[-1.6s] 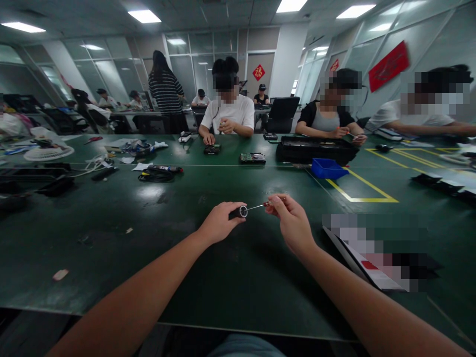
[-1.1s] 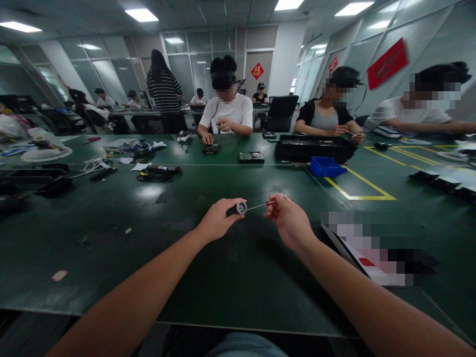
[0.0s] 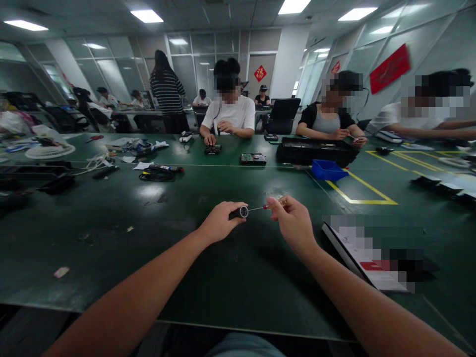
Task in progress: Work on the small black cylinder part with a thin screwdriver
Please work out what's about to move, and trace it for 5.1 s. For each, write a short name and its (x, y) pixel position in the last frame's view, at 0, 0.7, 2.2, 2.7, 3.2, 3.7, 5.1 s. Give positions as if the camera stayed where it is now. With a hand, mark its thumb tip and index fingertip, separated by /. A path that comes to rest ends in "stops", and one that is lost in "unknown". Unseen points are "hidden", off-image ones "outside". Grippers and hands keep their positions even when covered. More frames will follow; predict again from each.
right hand: (267, 199)/(271, 211) (270, 200)/(264, 201) (273, 196)/(271, 205) (272, 199)/(266, 208) (271, 200)/(269, 200) (278, 193)/(275, 201) (271, 201)/(262, 207)

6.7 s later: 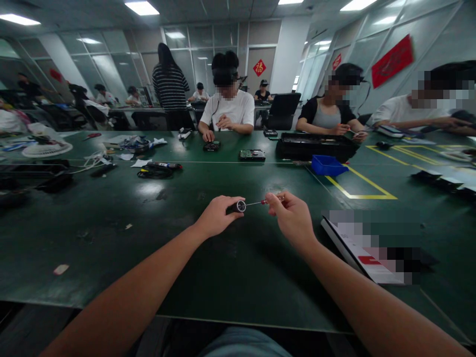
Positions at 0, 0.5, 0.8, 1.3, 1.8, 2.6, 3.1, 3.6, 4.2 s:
right hand: (265, 194)/(266, 205) (270, 195)/(263, 199) (275, 189)/(268, 193) (275, 189)/(270, 194) (268, 194)/(263, 196) (278, 190)/(272, 194) (273, 193)/(268, 198) (272, 193)/(268, 198) (269, 195)/(265, 198)

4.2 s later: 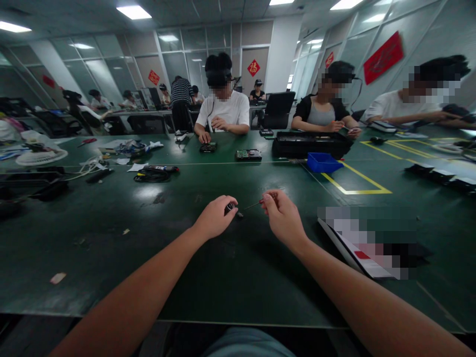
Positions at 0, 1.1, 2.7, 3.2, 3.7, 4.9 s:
small black cylinder part with silver rim: (231, 207) (208, 196) hidden hidden hidden (245, 210)
left hand: (236, 209)/(237, 205) (212, 184)/(215, 186) unknown

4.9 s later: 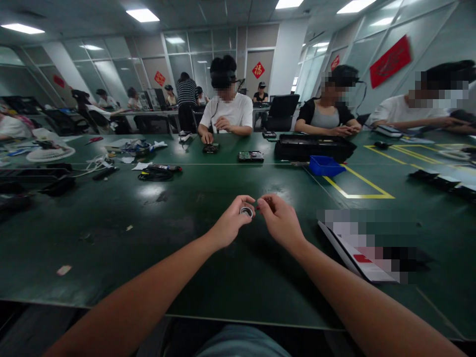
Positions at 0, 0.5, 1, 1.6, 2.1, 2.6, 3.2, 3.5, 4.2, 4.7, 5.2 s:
small black cylinder part with silver rim: (246, 210) (238, 210) stops
thin red-handled screwdriver: (257, 206) (257, 219) (265, 201) (260, 203) (259, 204) (260, 203) (265, 198) (262, 201) (257, 205) stops
left hand: (249, 219)/(254, 202) (243, 216)/(247, 206) (243, 215)/(246, 204) stops
right hand: (260, 200)/(258, 204) (255, 201)/(259, 212) (273, 197)/(268, 196) (264, 199)/(263, 202) (260, 203)/(260, 202) (266, 199)/(264, 197) (276, 190)/(271, 194) (270, 194)/(266, 195) (258, 202)/(262, 206) (263, 200)/(257, 199) (259, 201)/(255, 200)

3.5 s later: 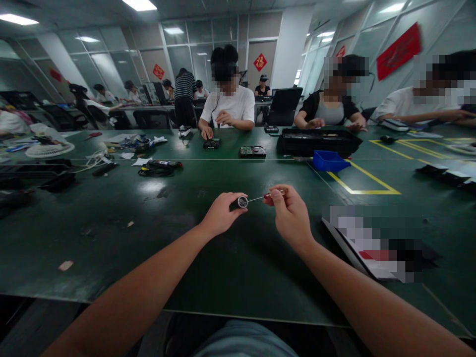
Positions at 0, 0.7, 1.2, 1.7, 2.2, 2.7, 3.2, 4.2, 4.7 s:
thin red-handled screwdriver: (265, 196) (260, 201) (260, 201) (259, 202) (258, 203) (260, 202) (263, 196) stops
right hand: (273, 190)/(269, 191) (261, 198)/(265, 201) (266, 196)/(260, 195) (262, 197)/(258, 196) (261, 200)/(255, 193) (266, 197)/(260, 197) (272, 190)/(265, 192) (269, 191)/(264, 193) (267, 191)/(264, 195)

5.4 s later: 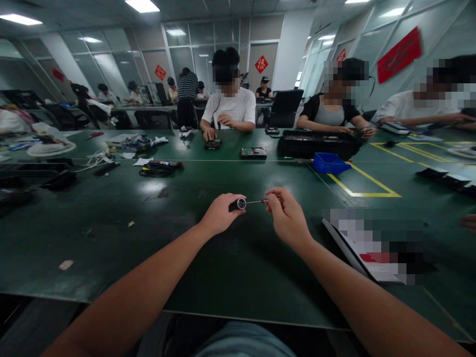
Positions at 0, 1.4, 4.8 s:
thin red-handled screwdriver: (263, 201) (273, 189) (268, 194)
right hand: (269, 194)/(263, 197) (283, 185)/(279, 185) (277, 188)/(273, 190)

